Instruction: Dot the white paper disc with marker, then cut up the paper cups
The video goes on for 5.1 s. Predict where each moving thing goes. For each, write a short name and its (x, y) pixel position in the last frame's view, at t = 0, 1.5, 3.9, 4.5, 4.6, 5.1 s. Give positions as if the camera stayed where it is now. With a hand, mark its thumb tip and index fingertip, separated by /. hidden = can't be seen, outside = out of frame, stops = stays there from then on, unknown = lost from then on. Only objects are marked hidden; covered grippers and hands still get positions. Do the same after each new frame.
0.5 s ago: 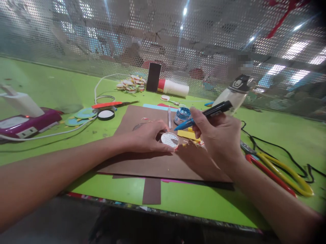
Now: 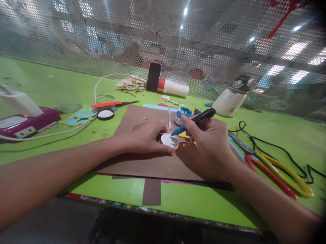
blue and black marker: (193, 122) (191, 123) (190, 125) (189, 125) (188, 125) (203, 118)
right hand: (182, 117)/(183, 128) (180, 121)/(178, 130) (179, 122)/(178, 130) (176, 123)/(177, 131) (176, 123)/(177, 133) (191, 110)/(194, 128)

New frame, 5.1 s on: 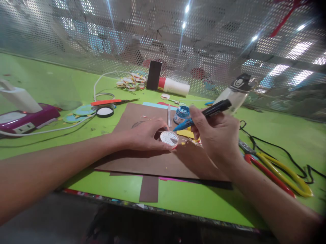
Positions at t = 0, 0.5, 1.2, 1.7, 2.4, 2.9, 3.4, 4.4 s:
blue and black marker: (202, 116) (188, 123) (186, 124) (204, 114) (205, 110) (206, 112) (212, 105) (198, 110)
left hand: (174, 150)/(168, 136) (175, 147)/(167, 136) (173, 147)/(166, 137) (173, 149)/(168, 135) (172, 143)/(166, 127) (170, 143)/(168, 130) (171, 147)/(168, 127) (157, 131)/(167, 111)
right hand: (189, 107)/(193, 126) (177, 120)/(175, 128) (173, 124)/(173, 129) (192, 107)/(192, 120) (194, 111)/(192, 106) (198, 113)/(194, 103) (206, 101)/(201, 99) (200, 97)/(199, 104)

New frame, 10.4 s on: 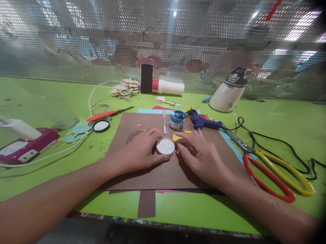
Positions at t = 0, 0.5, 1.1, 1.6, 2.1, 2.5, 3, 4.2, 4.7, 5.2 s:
white paper cup-bottom disc with red rim: (165, 147) (165, 149) (166, 147) (171, 147) (172, 148) (172, 146) (170, 146) (172, 146) (172, 141) (176, 151)
left hand: (169, 157)/(164, 144) (168, 158)/(164, 145) (170, 156)/(166, 143) (171, 157)/(175, 138) (172, 158)/(179, 138) (171, 157)/(173, 137) (171, 157)/(166, 137) (168, 156)/(168, 134) (167, 152)/(168, 129) (173, 164)/(176, 136)
right hand: (181, 145)/(174, 133) (181, 146)/(174, 133) (180, 148)/(175, 134) (185, 140)/(178, 133) (180, 147)/(176, 135) (181, 145)/(175, 133) (180, 141)/(177, 150) (187, 142)/(187, 152) (194, 133)/(191, 151) (184, 147)/(187, 159)

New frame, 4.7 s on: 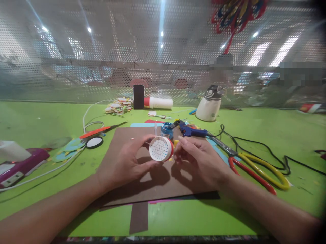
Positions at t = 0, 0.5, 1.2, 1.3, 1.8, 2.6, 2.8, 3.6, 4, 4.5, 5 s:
white paper cup-bottom disc with red rim: (160, 149) (164, 157) (160, 152) (158, 149) (158, 152) (162, 150) (163, 150) (172, 141) (174, 142) (149, 129) (139, 129)
left hand: (158, 160)/(157, 138) (164, 172)/(164, 144) (157, 161)/(160, 142) (157, 159)/(158, 139) (160, 163)/(158, 143) (157, 147)/(161, 143) (157, 149)/(161, 143) (170, 155)/(175, 133) (184, 153)/(179, 133) (154, 135)/(152, 116) (137, 124)/(147, 127)
right hand: (177, 139)/(178, 156) (170, 152)/(174, 164) (179, 148)/(189, 164) (176, 150)/(177, 154) (164, 161)/(164, 165) (170, 154)/(161, 153) (171, 153)/(162, 150) (173, 156)/(176, 158) (176, 157)/(174, 161) (174, 154)/(183, 171) (200, 139)/(197, 144)

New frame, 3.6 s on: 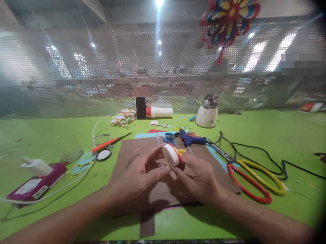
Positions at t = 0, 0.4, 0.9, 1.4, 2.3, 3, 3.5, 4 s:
blue and black marker: (175, 135) (175, 135) (175, 135) (175, 135) (173, 135) (181, 108) (176, 110) (176, 110)
white paper cup-bottom disc with red rim: (172, 155) (174, 156) (151, 145) (143, 144) (136, 141) (154, 157) (154, 159) (145, 150)
small blue ink jar: (169, 139) (169, 139) (169, 139) (169, 139) (168, 140) (177, 113) (174, 114) (174, 114)
left hand: (170, 169)/(173, 148) (181, 166)/(178, 146) (156, 151)/(154, 132) (141, 140)/(150, 142) (136, 137)/(143, 137) (155, 158)/(158, 151) (157, 163)/(159, 153) (143, 151)/(151, 139)
right hand: (173, 168)/(176, 169) (175, 169)/(174, 172) (174, 166)/(182, 181) (197, 150)/(195, 154) (168, 141)/(172, 126) (178, 110)/(180, 108) (181, 110)/(183, 108) (255, 184)/(248, 171)

